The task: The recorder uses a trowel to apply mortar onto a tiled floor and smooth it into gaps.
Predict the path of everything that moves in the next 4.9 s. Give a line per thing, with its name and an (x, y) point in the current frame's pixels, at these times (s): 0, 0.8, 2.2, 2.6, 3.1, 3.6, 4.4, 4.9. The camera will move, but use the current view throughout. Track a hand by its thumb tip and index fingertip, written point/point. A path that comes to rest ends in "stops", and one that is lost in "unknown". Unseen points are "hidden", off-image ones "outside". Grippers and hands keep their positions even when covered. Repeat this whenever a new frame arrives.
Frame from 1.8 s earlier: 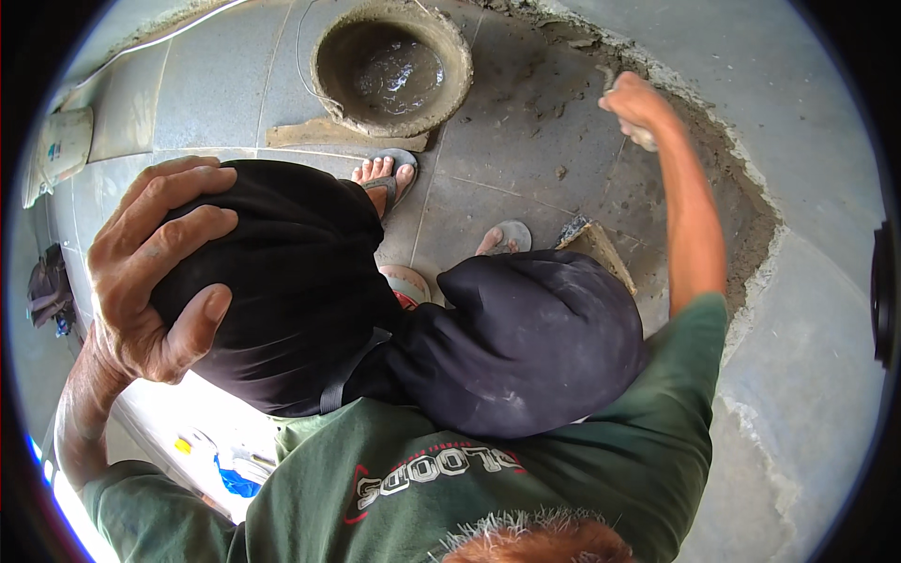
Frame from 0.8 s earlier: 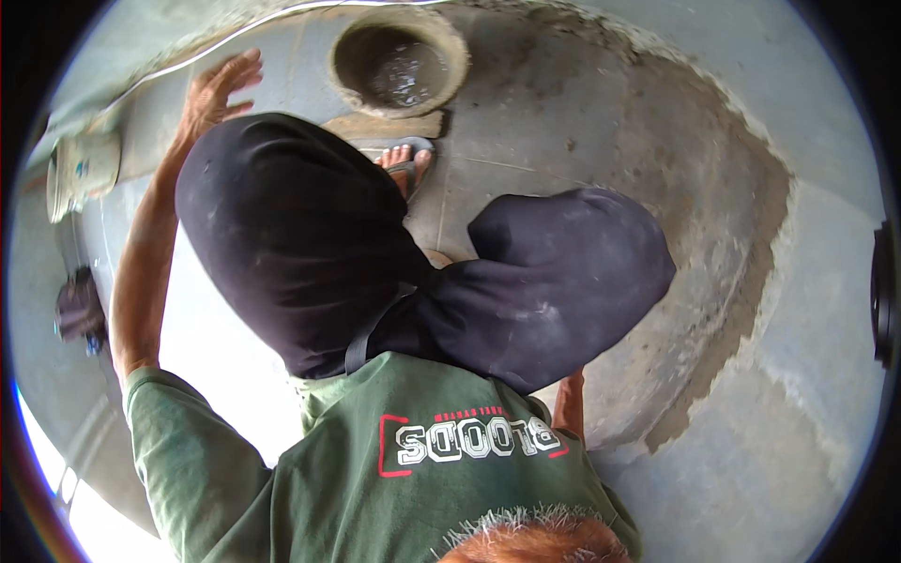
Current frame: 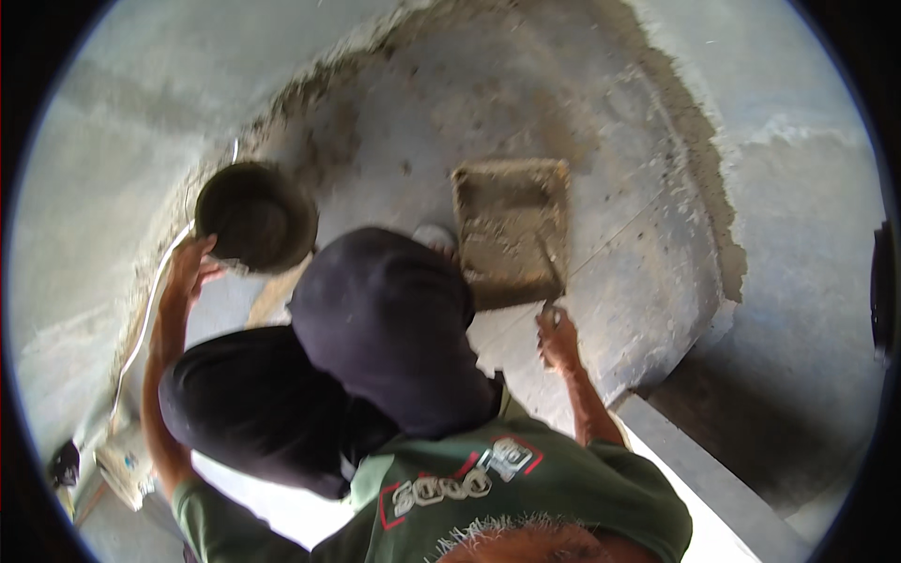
metal trowel with wooden handle: (549, 281) (532, 257) (423, 147) (428, 161) (444, 135) (497, 173) (559, 325) (541, 309)
round mortar bucket: (256, 218) (396, 142) (403, 150) (405, 150) (405, 157) (400, 162) (369, 166) (369, 166)
rectangular mortar-coated tray: (511, 232) (511, 232) (511, 232) (511, 232) (511, 232) (511, 232) (511, 232) (535, 232)
left hand: (210, 234)/(210, 240) (349, 147)/(344, 152) (361, 157)/(348, 148) (364, 158)/(351, 150) (365, 169)/(350, 159) (361, 169)/(348, 163) (296, 162)/(288, 181) (216, 123)/(205, 124)
right hand: (539, 316)/(544, 313) (530, 301)/(543, 282) (436, 151)/(431, 138) (443, 185)/(444, 180) (466, 164)/(465, 150) (500, 225)/(510, 210) (534, 317)/(532, 321) (544, 288)/(544, 288)

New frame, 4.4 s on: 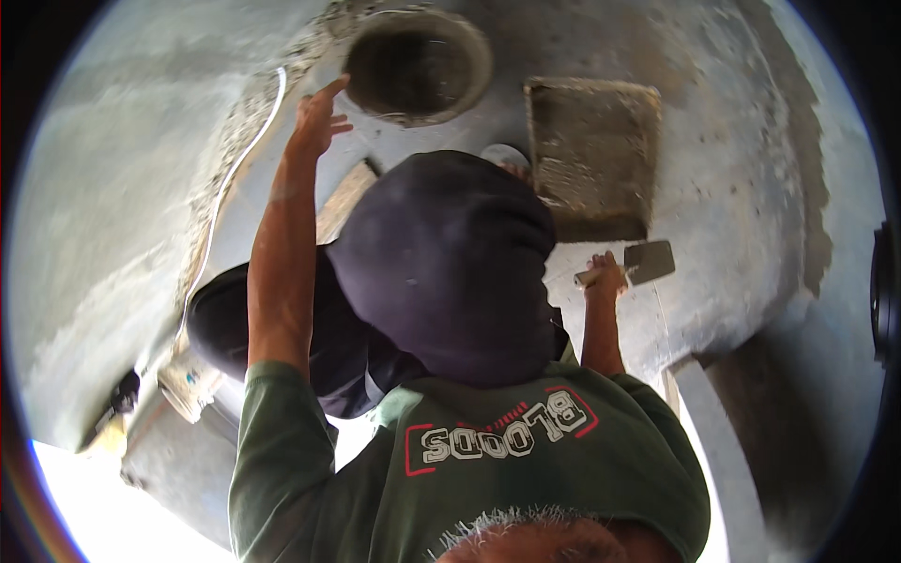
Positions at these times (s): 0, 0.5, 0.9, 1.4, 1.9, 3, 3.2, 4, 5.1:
metal trowel with wooden handle: (632, 266) (615, 244) (681, 233) (804, 170) outside outside outside outside (466, 52)
rectangular mortar-coated tray: (591, 159) (613, 159) (669, 159) outside (265, 29) (212, 69) (221, 70) (242, 73) (208, 188)
left hand: (341, 79)/(337, 98) (240, 60)/(235, 61) (219, 63)/(240, 43) (174, 74)/(249, 48) (101, 183)/(150, 114) (175, 221)/(181, 152) (183, 229)/(180, 151) (190, 214)/(198, 147) (154, 312)/(161, 261)
right hand: (606, 251)/(604, 255) (620, 223)/(620, 222) (678, 211)/(677, 205) unknown

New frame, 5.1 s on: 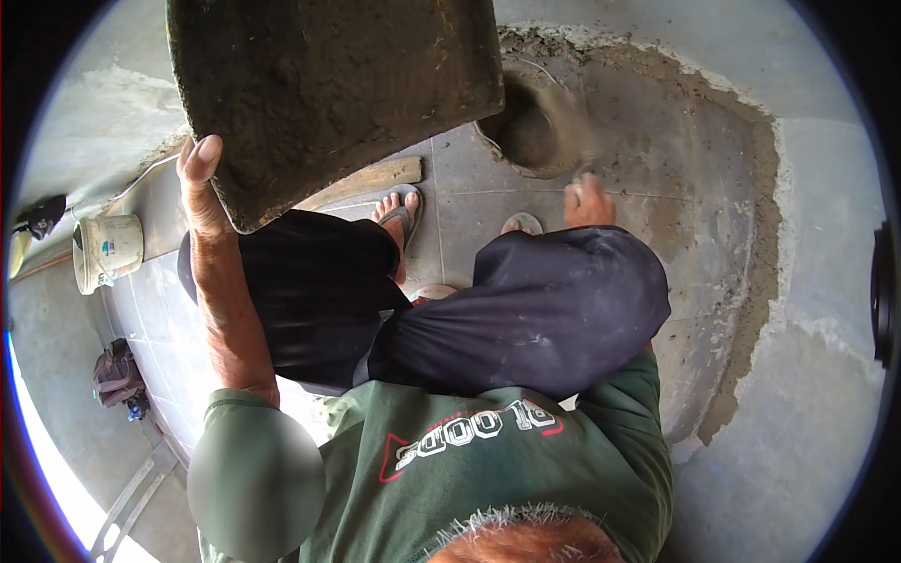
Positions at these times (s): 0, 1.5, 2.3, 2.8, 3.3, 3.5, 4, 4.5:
metal trowel with wooden handle: (574, 146) (607, 111) (601, 155) (586, 161) (476, 155) (465, 158) (641, 77) (615, 130)
rectangular mortar-coated tray: (335, 77) (426, 106) (418, 130) (421, 128) (464, 130) (444, 132) (354, 135) (350, 112)
left hand: (212, 136)/(240, 96) (337, 99)/(335, 92) (276, 93)/(335, 63) (270, 85)/(323, 64) (304, 79)/(358, 72) (321, 89)/(352, 103) (220, 124)/(242, 110) (193, 132)/(218, 113)
right hand: (569, 188)/(585, 177) (638, 129)/(656, 131) (639, 184)/(644, 169) (618, 189)/(623, 169) (538, 174)/(543, 169) (526, 166)/(537, 179) (651, 141)/(643, 120) (594, 168)/(613, 164)

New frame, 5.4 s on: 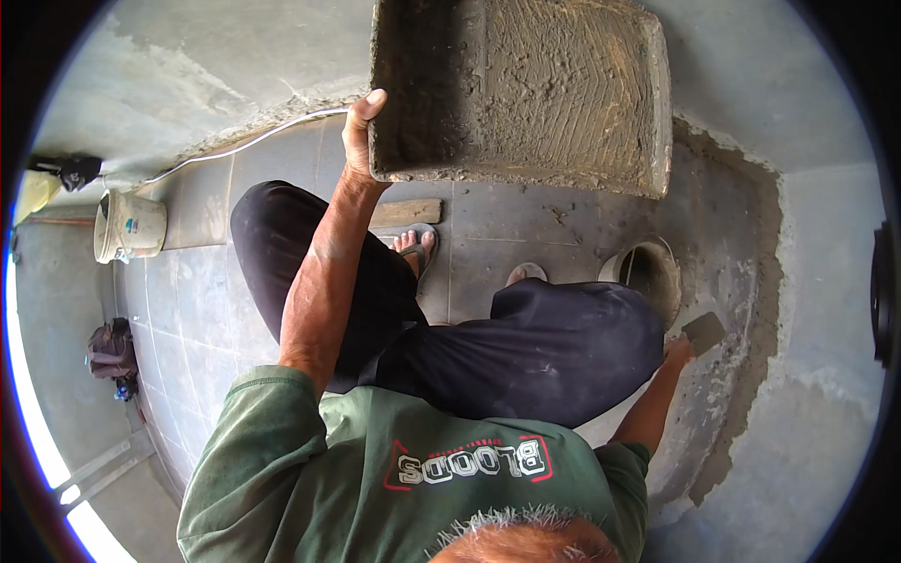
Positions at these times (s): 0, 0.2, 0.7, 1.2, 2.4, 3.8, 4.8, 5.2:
metal trowel with wooden handle: (695, 339) (771, 317) (629, 158) (675, 40) (596, 48) (614, 67) (554, 135) (572, 137)
rectangular mortar-coated tray: (518, 90) (573, 101) (594, 97) (579, 73) (589, 117) (584, 72) (578, 123) (561, 113)
left hand: (377, 89)/(421, 74) (432, 82)/(469, 75) (470, 90)/(490, 100) (459, 92)/(471, 108) (460, 90)/(468, 111) (431, 97)/(471, 80) (446, 97)/(467, 103) (450, 92)/(437, 111)
right hand: (685, 330)/(677, 335) (747, 326)/(744, 323) (664, 213)/(676, 199) (704, 127)/(716, 106) (630, 69)/(658, 77) (669, 111)/(683, 141) (598, 159)/(625, 163) (630, 172)/(653, 173)

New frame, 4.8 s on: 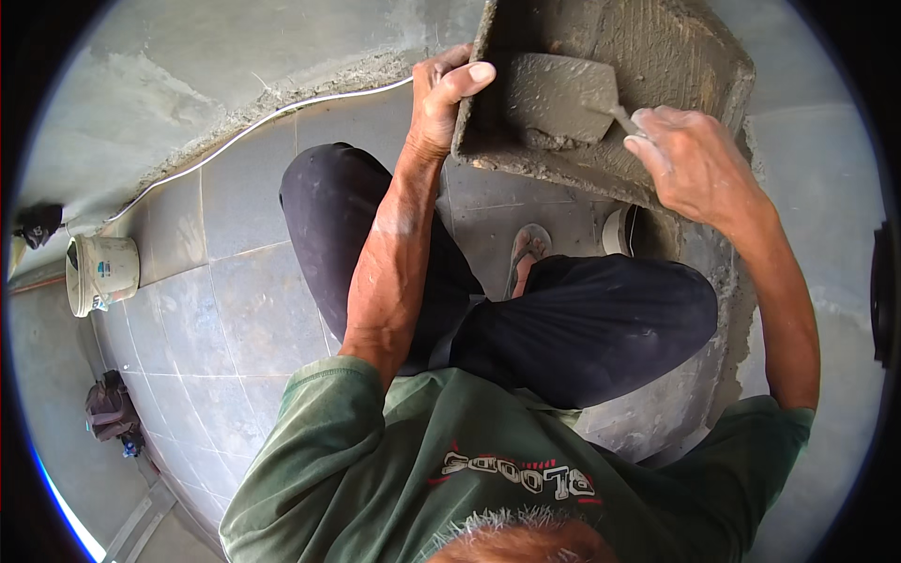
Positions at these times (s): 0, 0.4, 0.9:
metal trowel with wooden handle: (588, 108) (603, 109) (658, 100)
rectangular mortar-coated tray: (605, 96) (589, 87) (588, 97)
left hand: (476, 72)/(488, 77) (479, 67)/(458, 87) (457, 56)/(482, 64)
right hand: (635, 131)/(654, 133) (661, 142)/(677, 142) (707, 170)/(712, 151)

